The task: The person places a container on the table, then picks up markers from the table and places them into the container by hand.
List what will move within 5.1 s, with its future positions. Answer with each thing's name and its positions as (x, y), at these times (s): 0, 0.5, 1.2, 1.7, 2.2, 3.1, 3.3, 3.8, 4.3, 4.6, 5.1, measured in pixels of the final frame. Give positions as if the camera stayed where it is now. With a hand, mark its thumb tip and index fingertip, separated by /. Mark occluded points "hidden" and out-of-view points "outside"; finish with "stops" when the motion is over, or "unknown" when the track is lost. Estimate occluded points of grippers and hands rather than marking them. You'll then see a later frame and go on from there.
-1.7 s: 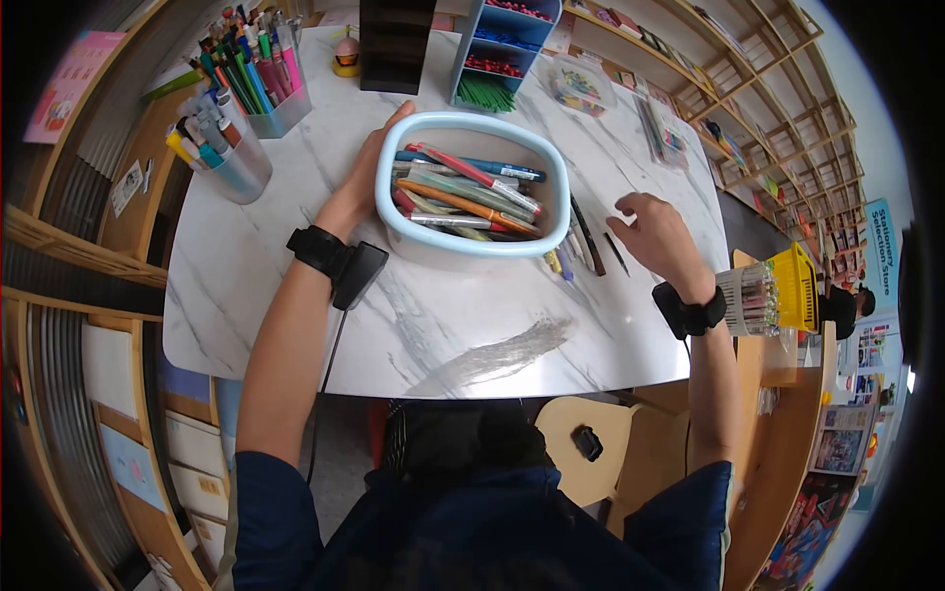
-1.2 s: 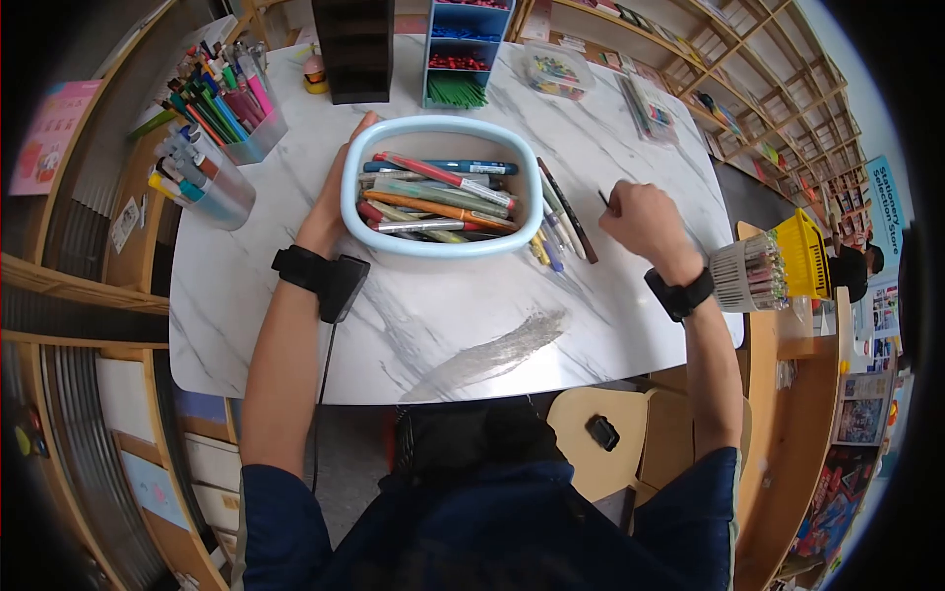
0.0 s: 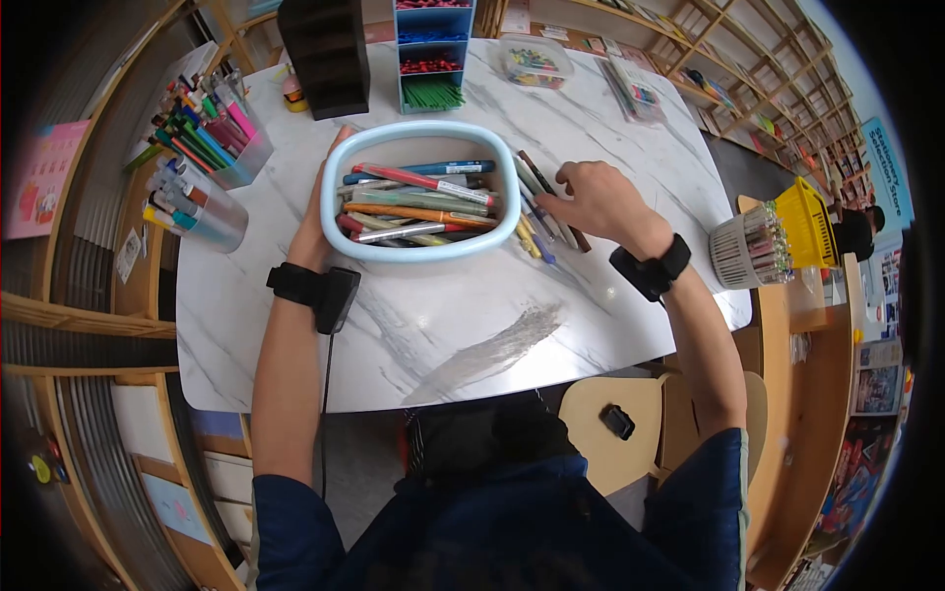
long black marker with brown end: (554, 201) (570, 186) (606, 145) (615, 146) (601, 132) (379, 158) (378, 150) (379, 143) (378, 114) (413, 140) (409, 163)
pale green and white markers: (533, 186) (555, 168) (612, 121) (628, 151) (609, 138) (400, 165) (401, 153) (396, 171) (421, 181) stops
left hand: (336, 166)/(357, 172) (340, 156)/(363, 176) (343, 170)/(359, 172) (349, 165)/(366, 169) (336, 136)/(370, 158) (342, 131)/(388, 155) (342, 132)/(387, 155) (341, 134)/(384, 150) (344, 131)/(387, 153) (337, 129)/(383, 150) (331, 128)/(372, 157)
right hand: (547, 198)/(570, 188) (551, 190)/(568, 170) (588, 126)/(588, 133) (604, 129)/(598, 139) (596, 116)/(579, 137) (421, 177)/(431, 152) (424, 175)/(425, 137) (395, 164)/(411, 143) (407, 134)/(403, 115) (435, 153)/(430, 137) (459, 119)/(458, 111)

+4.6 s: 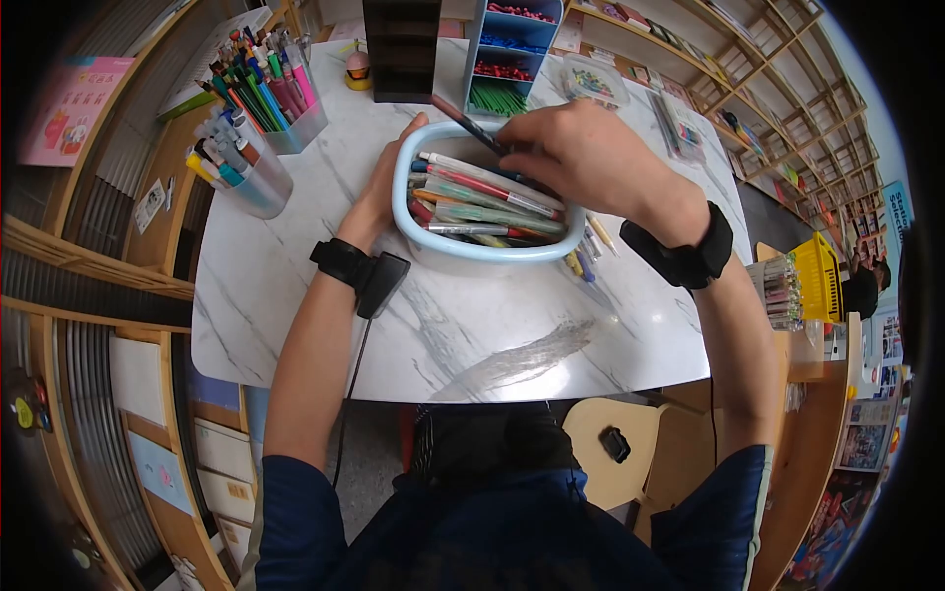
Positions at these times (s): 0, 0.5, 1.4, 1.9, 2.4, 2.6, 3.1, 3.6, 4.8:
long black marker with brown end: (490, 142) (478, 159) stops
bunch of grey, blue and white pens: (594, 238) (594, 238) (597, 205) (602, 202) (651, 191) (643, 195) (674, 115) (484, 163) (479, 184)
left hand: (411, 114)/(450, 144) (409, 112)/(443, 150) (367, 185)/(376, 177) (371, 182)/(380, 177) (398, 164)/(405, 167) (417, 134)/(434, 158) (405, 120)/(433, 142) (413, 114)/(438, 139) (408, 116)/(437, 154)
right hand: (516, 159)/(510, 142) (548, 132)/(545, 123) (587, 220)/(602, 202) (590, 218)/(601, 198) (640, 162)/(629, 167) (635, 166)/(626, 172) (663, 66)/(635, 90) (458, 194)/(466, 159) (645, 145)/(642, 145)

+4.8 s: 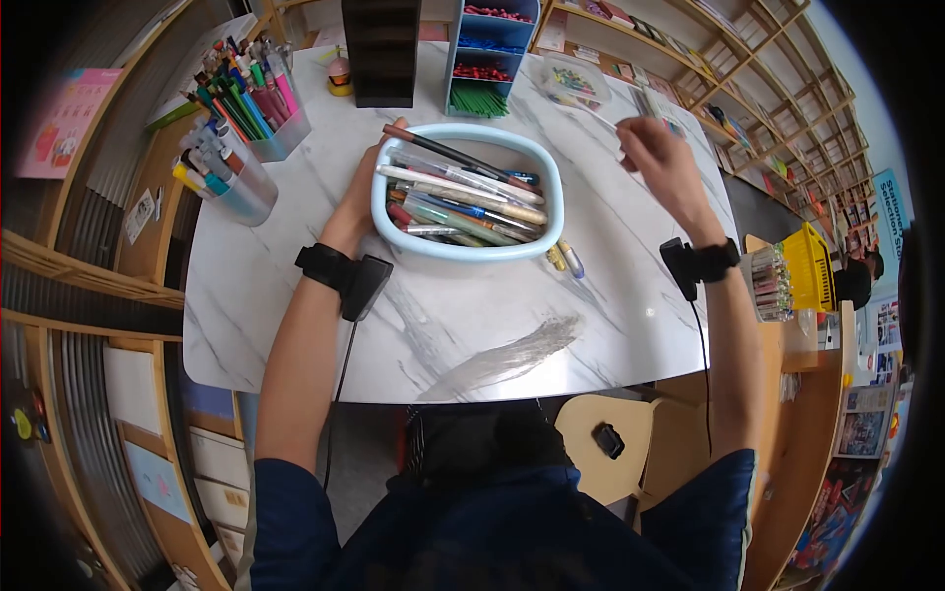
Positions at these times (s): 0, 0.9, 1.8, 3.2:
bunch of yellow and purple pens: (565, 259) (565, 259) (574, 196) (441, 182)
left hand: (386, 121)/(416, 157) (391, 123)/(419, 156) (357, 184)/(370, 180) (392, 125)/(428, 153)
right hand: (624, 141)/(622, 141) (523, 124)/(524, 110) (575, 218)/(580, 204) (481, 173)/(472, 137)

